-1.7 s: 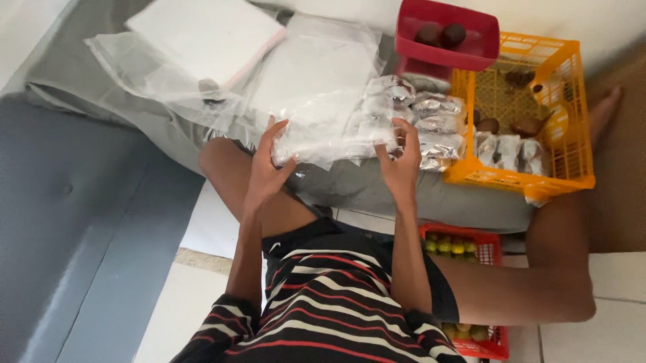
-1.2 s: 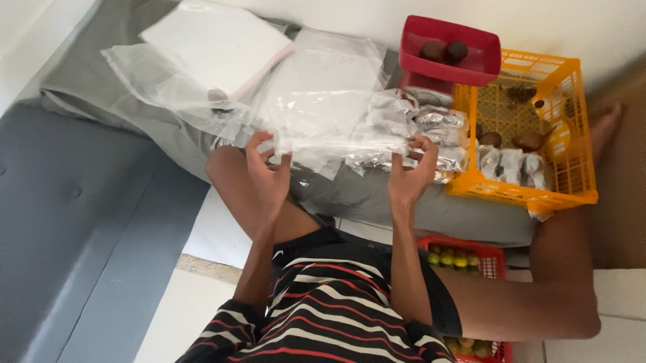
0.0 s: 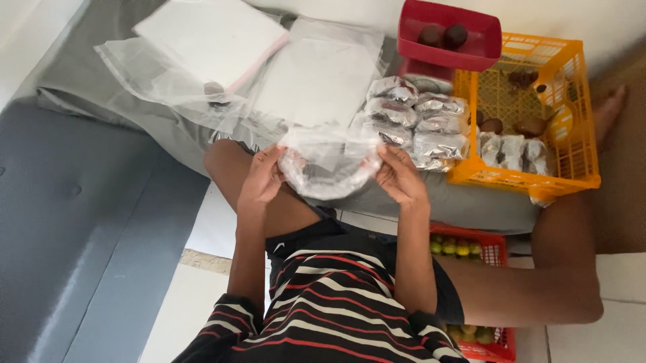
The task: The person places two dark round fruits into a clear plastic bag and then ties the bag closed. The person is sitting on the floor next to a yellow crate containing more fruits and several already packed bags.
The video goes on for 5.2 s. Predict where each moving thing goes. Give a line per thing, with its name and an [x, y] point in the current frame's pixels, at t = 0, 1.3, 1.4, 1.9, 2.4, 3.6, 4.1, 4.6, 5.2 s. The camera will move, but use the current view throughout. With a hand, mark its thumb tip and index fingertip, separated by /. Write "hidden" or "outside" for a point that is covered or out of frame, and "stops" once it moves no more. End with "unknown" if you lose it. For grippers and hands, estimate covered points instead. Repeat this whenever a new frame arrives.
clear plastic bag: [329, 164] [328, 149] [328, 142] [298, 79] [256, 49] [244, 41] [239, 45] [225, 31] [231, 27]
flat clear plastic bag: [311, 91] [311, 91] [311, 91] [311, 91] [301, 105] [279, 73] [279, 78] [241, 93] [316, 75]
left hand: [283, 150]/[288, 153] [287, 156]/[288, 150] [290, 156]/[301, 156] [266, 114]/[256, 83] [238, 86]/[217, 59] [225, 68]/[203, 39] [222, 64]/[200, 37] [208, 57]/[184, 28] [214, 57]/[191, 30]
right hand: [381, 150]/[377, 151] [373, 127]/[367, 127] [373, 122]/[364, 130] [335, 123]/[345, 93] [285, 155]/[294, 143] [314, 92]/[308, 88] [305, 112]/[302, 107] [306, 86]/[303, 86] outside/[360, 4]

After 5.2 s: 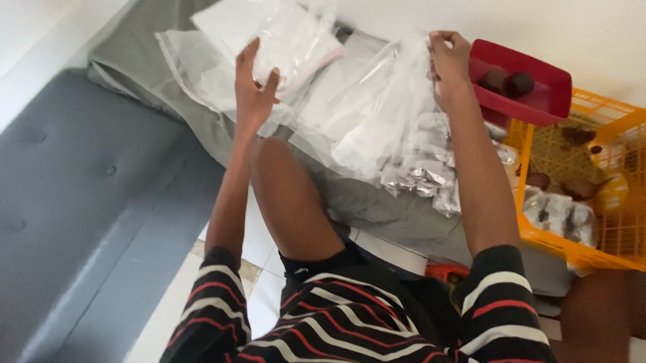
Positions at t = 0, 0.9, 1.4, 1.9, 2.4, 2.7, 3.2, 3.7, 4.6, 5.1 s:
clear plastic bag: [298, 42] [321, 48] [346, 58] [343, 61] [365, 104] [366, 109] [367, 120] [371, 121] [355, 136] [356, 135]
flat clear plastic bag: [382, 111] [363, 109] [361, 117] [367, 112] stops
dark round fruit: [494, 81] [494, 81] [494, 81] [494, 81] [494, 81] [494, 81] [495, 79] [497, 77] [354, 121] [342, 131]
left hand: [274, 69]/[258, 39] [297, 79]/[284, 51] [315, 86]/[307, 58] [312, 91]/[305, 63] [332, 113]/[344, 83] [335, 109]/[341, 79] [336, 121]/[340, 97] [340, 126]/[345, 104] [348, 130]/[347, 101] [346, 135]/[345, 101]
right hand: [433, 33]/[432, 37] [355, 117]/[357, 105] [351, 135]/[335, 120] [379, 123]/[375, 99] [376, 110]/[386, 101] [386, 125]/[391, 113] [492, 72]/[517, 57] [491, 81]/[504, 77] [351, 127]/[361, 116] [368, 121]/[364, 109]

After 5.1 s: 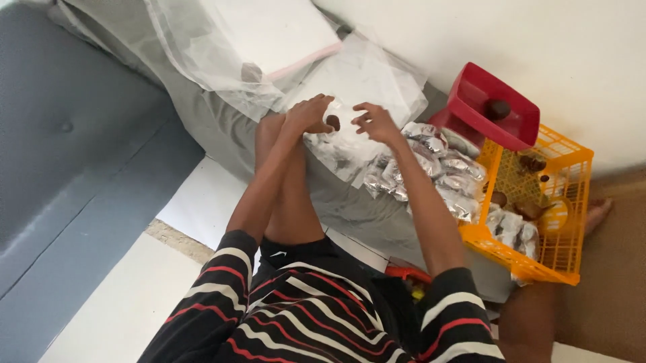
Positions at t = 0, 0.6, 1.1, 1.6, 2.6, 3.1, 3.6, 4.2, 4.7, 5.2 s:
dark round fruit: [498, 110] [498, 110] [498, 109] [499, 108] [364, 124] [350, 132] [349, 131] [349, 131] [347, 133] [340, 130]
left hand: [332, 131]/[334, 98] [329, 133]/[331, 101] [330, 134]/[331, 101] [329, 135]/[331, 103] [327, 136]/[331, 103] [329, 130]/[331, 100] [310, 116]/[308, 87] [328, 87]/[309, 90] [323, 96]/[310, 101] [324, 98]/[311, 90]
right hand: [355, 121]/[353, 109] [512, 109]/[522, 110] [497, 109]/[514, 103] [488, 110]/[508, 105] [362, 134]/[368, 119] [354, 136]/[356, 122] [371, 133]/[382, 130] [370, 136]/[381, 133] [362, 124]/[371, 130] [361, 114]/[365, 120]

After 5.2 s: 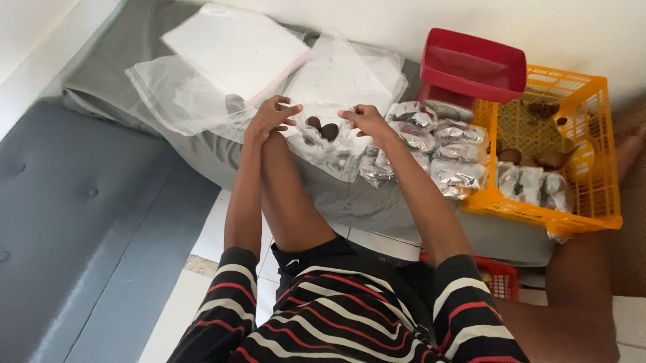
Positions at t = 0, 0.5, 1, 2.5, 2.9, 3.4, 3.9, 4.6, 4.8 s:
clear plastic bag: [323, 133] [323, 129] [320, 129] [338, 121] [334, 125] [330, 123] stops
dark round fruit: [314, 124] [313, 121] [311, 121] [330, 123] [323, 134] [325, 145] [319, 141] [313, 140] [318, 138]
dark round fruit: [329, 131] [329, 128] [327, 128] [353, 130] [346, 139] [347, 140] [341, 137] [338, 148] [341, 145]
right hand: [341, 111]/[349, 115] [345, 112]/[354, 107] [347, 111]/[354, 107] [388, 115]/[391, 107] [363, 116]/[373, 118] [354, 105]/[358, 113] [352, 112]/[357, 107] [353, 120]/[361, 120] [357, 115]/[364, 115]

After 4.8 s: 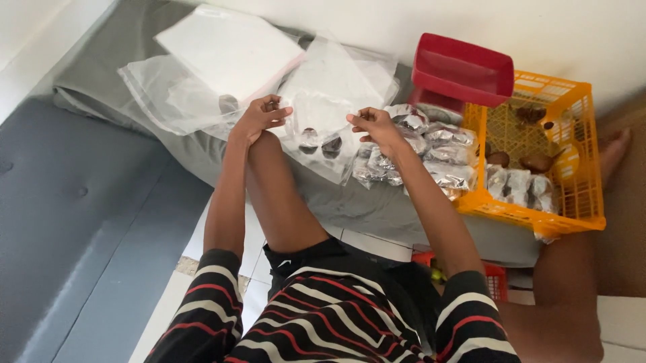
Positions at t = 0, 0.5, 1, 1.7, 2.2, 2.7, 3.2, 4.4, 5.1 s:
left hand: [291, 111]/[284, 103] [286, 108]/[277, 103] [273, 110]/[271, 105] [272, 109]/[269, 114] [275, 94]/[284, 99] [291, 94]/[286, 95] [281, 96]/[271, 92] [280, 91]/[266, 100] [288, 106]/[287, 102]
right hand: [348, 116]/[354, 116] [355, 110]/[363, 113] [368, 117]/[374, 115] [360, 122]/[361, 121] [367, 107]/[363, 108] [360, 110]/[370, 111] [368, 112]/[378, 113] [360, 117]/[374, 120] [364, 107]/[374, 105]

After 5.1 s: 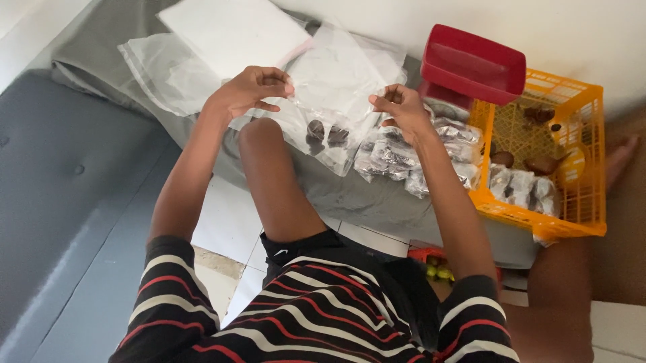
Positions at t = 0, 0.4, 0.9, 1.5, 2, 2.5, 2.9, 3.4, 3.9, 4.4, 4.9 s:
clear plastic bag: [329, 113] [327, 111] [324, 101] [323, 92] [321, 107] [322, 111] [324, 101] [329, 88] [327, 83] [331, 85] [333, 83]
dark round fruit: [316, 130] [313, 130] [313, 135] [310, 118] [310, 121] [310, 121] [309, 126] [317, 127] [314, 119] [315, 110] [317, 116]
dark round fruit: [338, 135] [336, 135] [339, 137] [335, 118] [332, 128] [332, 124] [331, 118] [342, 129] [339, 122] [339, 112] [339, 111]
left hand: [293, 91]/[292, 87] [291, 97]/[276, 92] [256, 66]/[251, 64] [272, 70]/[274, 62] [285, 79]/[290, 86] [290, 93]/[292, 83] [295, 86]/[278, 81] [250, 36]/[247, 34] [259, 30]/[264, 35] [284, 58]/[264, 55] [272, 30]/[271, 33]
right hand: [370, 97]/[381, 96] [371, 100]/[387, 101] [391, 88]/[397, 87] [378, 86]/[382, 84] [360, 95]/[361, 92] [351, 115]/[358, 105] [368, 101]/[375, 103] [405, 67]/[399, 64] [396, 67]/[392, 60] [387, 74]/[385, 79] [396, 70]/[399, 63]

